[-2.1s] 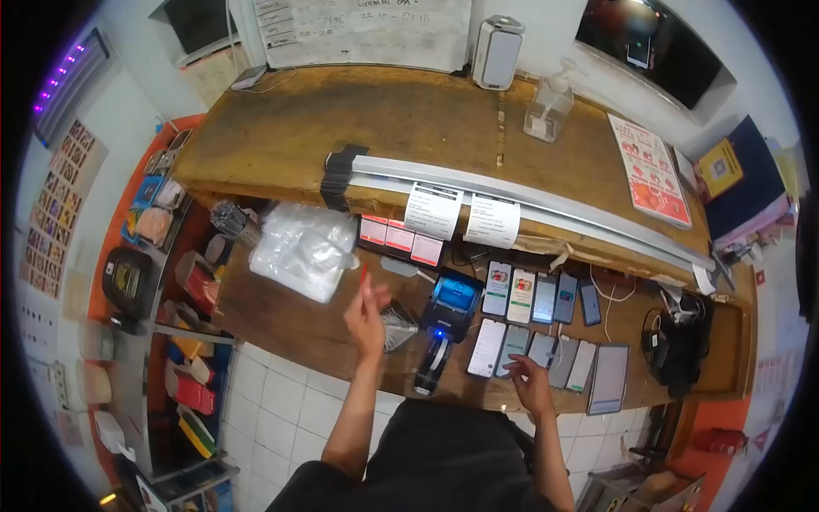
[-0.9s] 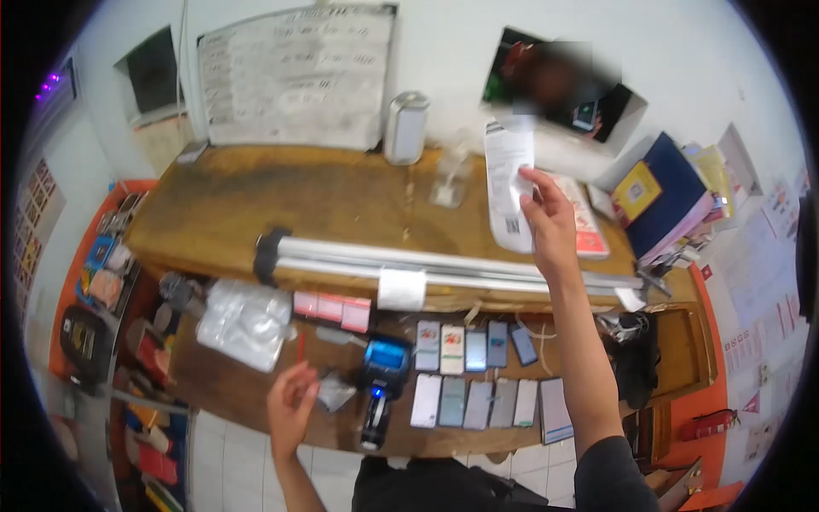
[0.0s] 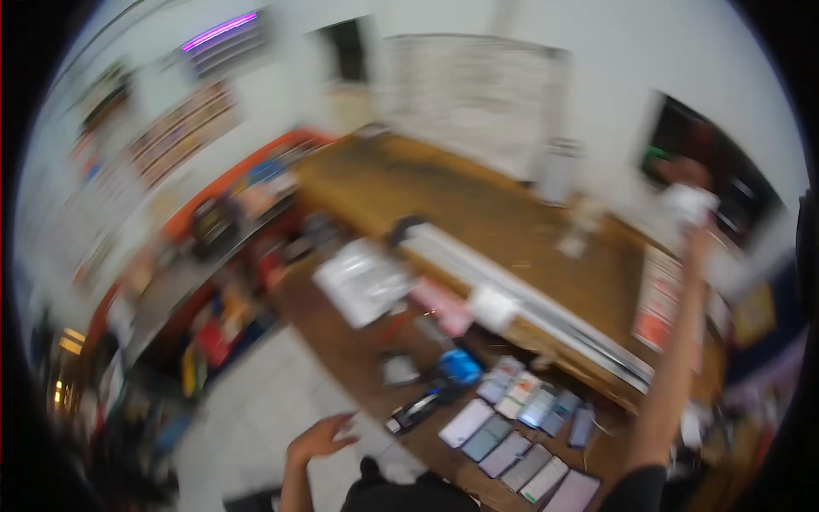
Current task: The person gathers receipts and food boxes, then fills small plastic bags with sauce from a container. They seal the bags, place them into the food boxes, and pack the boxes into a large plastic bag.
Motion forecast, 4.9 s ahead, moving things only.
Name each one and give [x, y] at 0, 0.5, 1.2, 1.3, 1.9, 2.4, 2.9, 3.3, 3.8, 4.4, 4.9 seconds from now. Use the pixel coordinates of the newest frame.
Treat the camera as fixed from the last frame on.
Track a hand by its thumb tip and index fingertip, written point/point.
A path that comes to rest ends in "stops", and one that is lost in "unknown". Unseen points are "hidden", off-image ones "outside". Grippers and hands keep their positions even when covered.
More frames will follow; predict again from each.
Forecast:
left hand: [359, 441]/[353, 413] [339, 415]/[325, 374] [107, 428]/[106, 411] [124, 419]/[116, 409] [217, 510]/outside [178, 504]/[187, 509] [128, 481]/[130, 481] [133, 482]/[136, 483] [113, 472]/[117, 472] [115, 472]/[117, 472] [92, 436]/[94, 436]
right hand: [685, 220]/[695, 207] [345, 353]/[317, 342] [167, 411]/[177, 413] [155, 411]/[164, 423] [113, 416]/[115, 419] [103, 428]/[103, 434] [96, 419]/[98, 420] [82, 417]/[83, 416] unknown

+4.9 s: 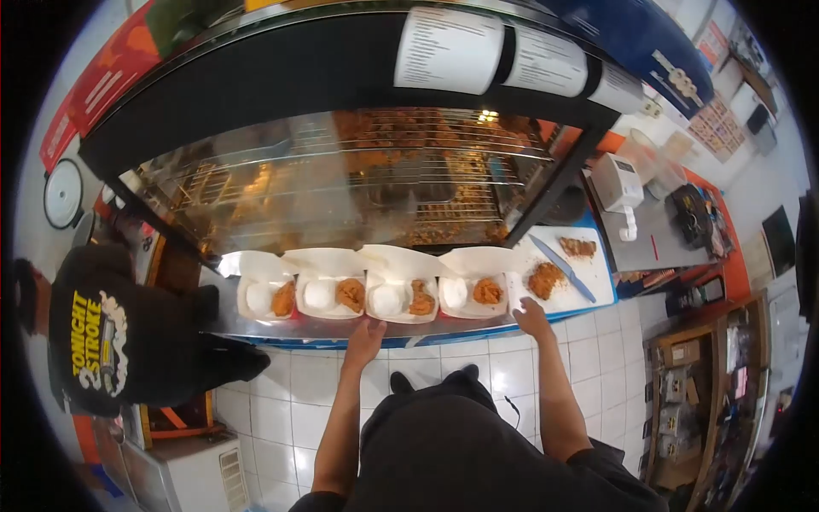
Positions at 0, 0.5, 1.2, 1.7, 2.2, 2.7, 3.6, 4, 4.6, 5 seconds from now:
white order receipt: [618, 90] [618, 90] [618, 90] [618, 90] [619, 103] [610, 119] [611, 109] [618, 110] [616, 107] [607, 91]
food box with rice and drumstick: [402, 292] [410, 295] [435, 297] [425, 297] [437, 297] stops
food box with rice and fried chicken: [472, 288] [478, 289] [504, 297] [488, 288] stops
left hand: [378, 323]/[369, 319] [384, 316]/[373, 311] [396, 295]/[392, 291] [386, 304]/[378, 297] [381, 324]/[374, 315] [363, 330]/[358, 320] [593, 173]/[617, 125] [601, 106]/[616, 67] [598, 109]/[613, 68] [545, 173]/[552, 134]
right hand: [510, 310]/[517, 299] [507, 301]/[506, 301] [533, 311]/[529, 316] [513, 296]/[516, 290] [642, 104]/[643, 102] [628, 144]/[633, 103] [631, 131]/[634, 90] [641, 115]/[634, 89] [637, 101]/[626, 101] [651, 134]/[655, 115]

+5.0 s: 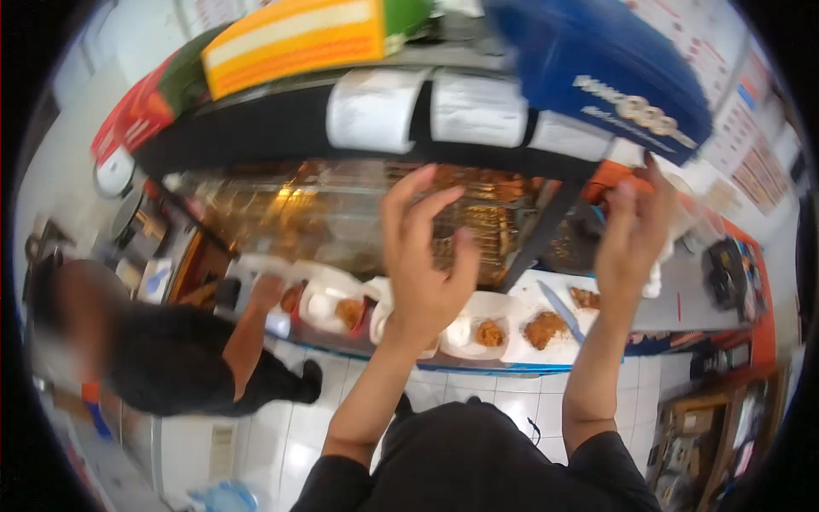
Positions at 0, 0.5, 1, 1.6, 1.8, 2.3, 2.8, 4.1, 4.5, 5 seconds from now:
white order receipt: [477, 110] [477, 110] [477, 110] [526, 275] [574, 339] [667, 377] [705, 358] [707, 304] stops
food box with rice and drumstick: [388, 323] [388, 323] [388, 323] [403, 315] [411, 321] [420, 326] [499, 340] [686, 265] [699, 269] [699, 269]
food box with rice and fried chicken: [477, 329] [477, 329] [477, 329] [476, 326] [477, 328] [474, 329] [554, 345] [689, 275] [711, 276] [711, 276]
left hand: [463, 234]/[464, 195] [402, 325]/[402, 315] [460, 326]/[448, 323] [456, 325]/[442, 321] [448, 320]/[437, 318] [439, 313]/[432, 312] [521, 332]/[509, 322] [692, 267]/[688, 264] [730, 301]/[728, 298] [719, 400]/[716, 398]
right hand: [624, 187]/[635, 162] [513, 343]/[513, 337] [528, 193]/[529, 170] [554, 315]/[557, 298] [587, 359]/[590, 342] [664, 393]/[669, 378] [701, 373]/[707, 359] [714, 311]/[712, 308] [720, 399]/[718, 402] [716, 452]/[716, 450]

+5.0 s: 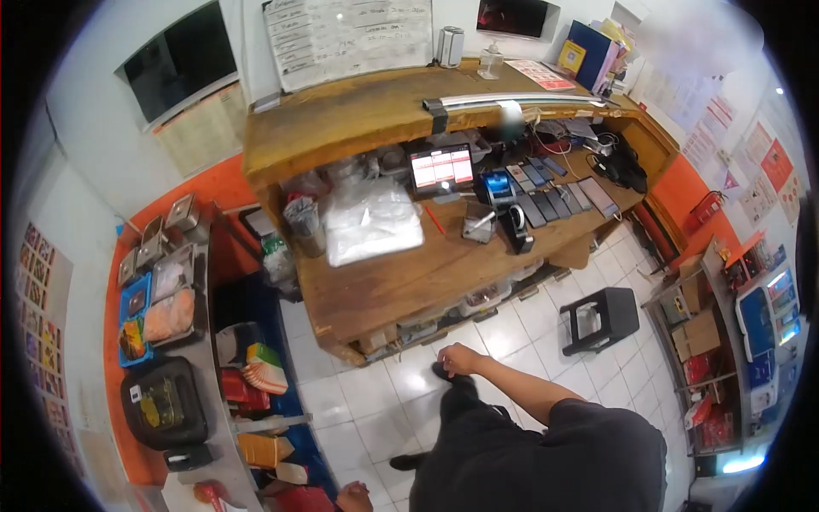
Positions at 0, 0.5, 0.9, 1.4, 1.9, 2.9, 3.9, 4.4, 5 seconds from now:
left hand: [361, 484]/[357, 483] [425, 396]/[423, 389] [506, 476]/[498, 472] [498, 471]/[494, 468] outside outside [240, 414]/[237, 413] [255, 391]/[257, 393] [253, 332]/[253, 338]
right hand: [448, 371]/[441, 362] [482, 240]/[472, 238] [415, 314]/[403, 319] [363, 446]/[354, 451] [363, 420]/[370, 421] [346, 458]/[354, 460] [278, 312]/[283, 315] [162, 269]/[162, 267] [168, 265]/[167, 266]

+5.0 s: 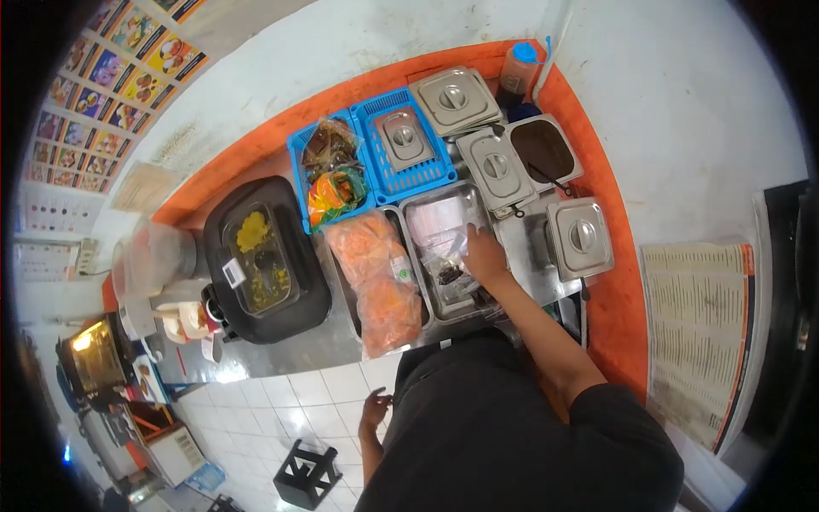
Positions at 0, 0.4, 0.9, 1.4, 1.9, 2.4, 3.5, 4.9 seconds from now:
clear pack of small plastic bags: [450, 244] [457, 249] [448, 259] [455, 236] [459, 247] [463, 261] stops
small clear plastic bag: hidden hidden hidden [409, 225] [375, 233] [420, 265] [419, 269] [332, 217]
left hand: [387, 398]/[385, 387] [396, 390]/[391, 373] [429, 268]/[424, 220] [423, 233]/[423, 215] [374, 236]/[377, 225] [407, 278]/[403, 265] [417, 284]/[417, 268] [350, 214]/[326, 193]
right hand: [472, 239]/[472, 229] [478, 233]/[473, 221] [448, 251]/[448, 231] [471, 205]/[471, 206] [462, 215]/[467, 214] [437, 256]/[438, 254] [435, 274]/[438, 268] [443, 93]/[447, 84]

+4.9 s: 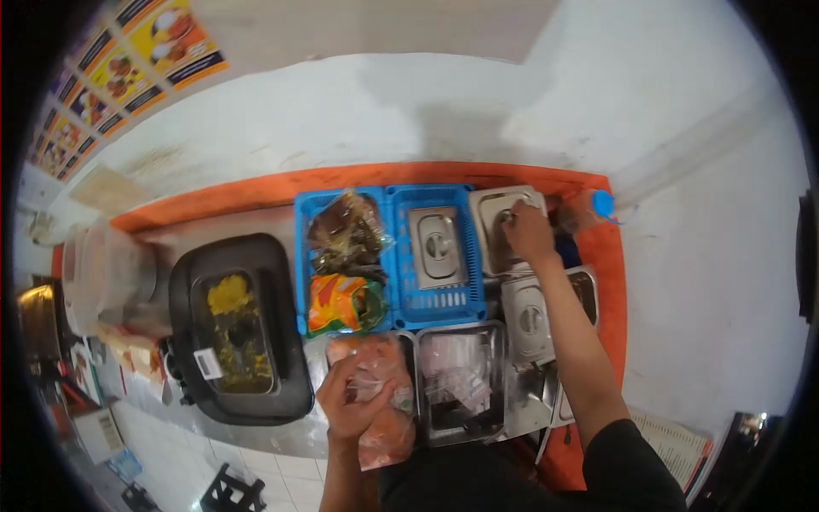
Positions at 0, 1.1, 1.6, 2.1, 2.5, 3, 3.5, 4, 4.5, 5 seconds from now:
small clear plastic bag: [367, 381] [396, 387] [394, 387] [378, 402] [387, 454] [407, 475] [412, 428] [411, 409] [415, 412] [408, 410]
steel container lid: [508, 228] [598, 332] [569, 308] [569, 308] hidden hidden hidden hidden hidden hidden
steel container lid: hidden [517, 230] [517, 230] [530, 224] [585, 314] stops
dark sauce spoon: hidden hidden hidden hidden [537, 269] [540, 266] [530, 235] [520, 253] [529, 254] [513, 248]
left hand: [388, 379]/[365, 351] [414, 385]/[402, 360] [414, 385]/[401, 360] [395, 400]/[380, 377] [406, 451]/[386, 432] [422, 471]/[405, 459] [428, 425]/[413, 403] [427, 413]/[413, 388] [429, 413]/[419, 390] [420, 412]/[408, 388]
right hand: [507, 221]/[514, 211] [597, 331]/[602, 324] [566, 269]/[569, 262] [532, 227]/[540, 218] [585, 312]/[589, 306] [547, 276]/[552, 271] [539, 234]/[535, 229] [539, 268]/[534, 260] [558, 253]/[548, 251] [526, 255]/[523, 248]

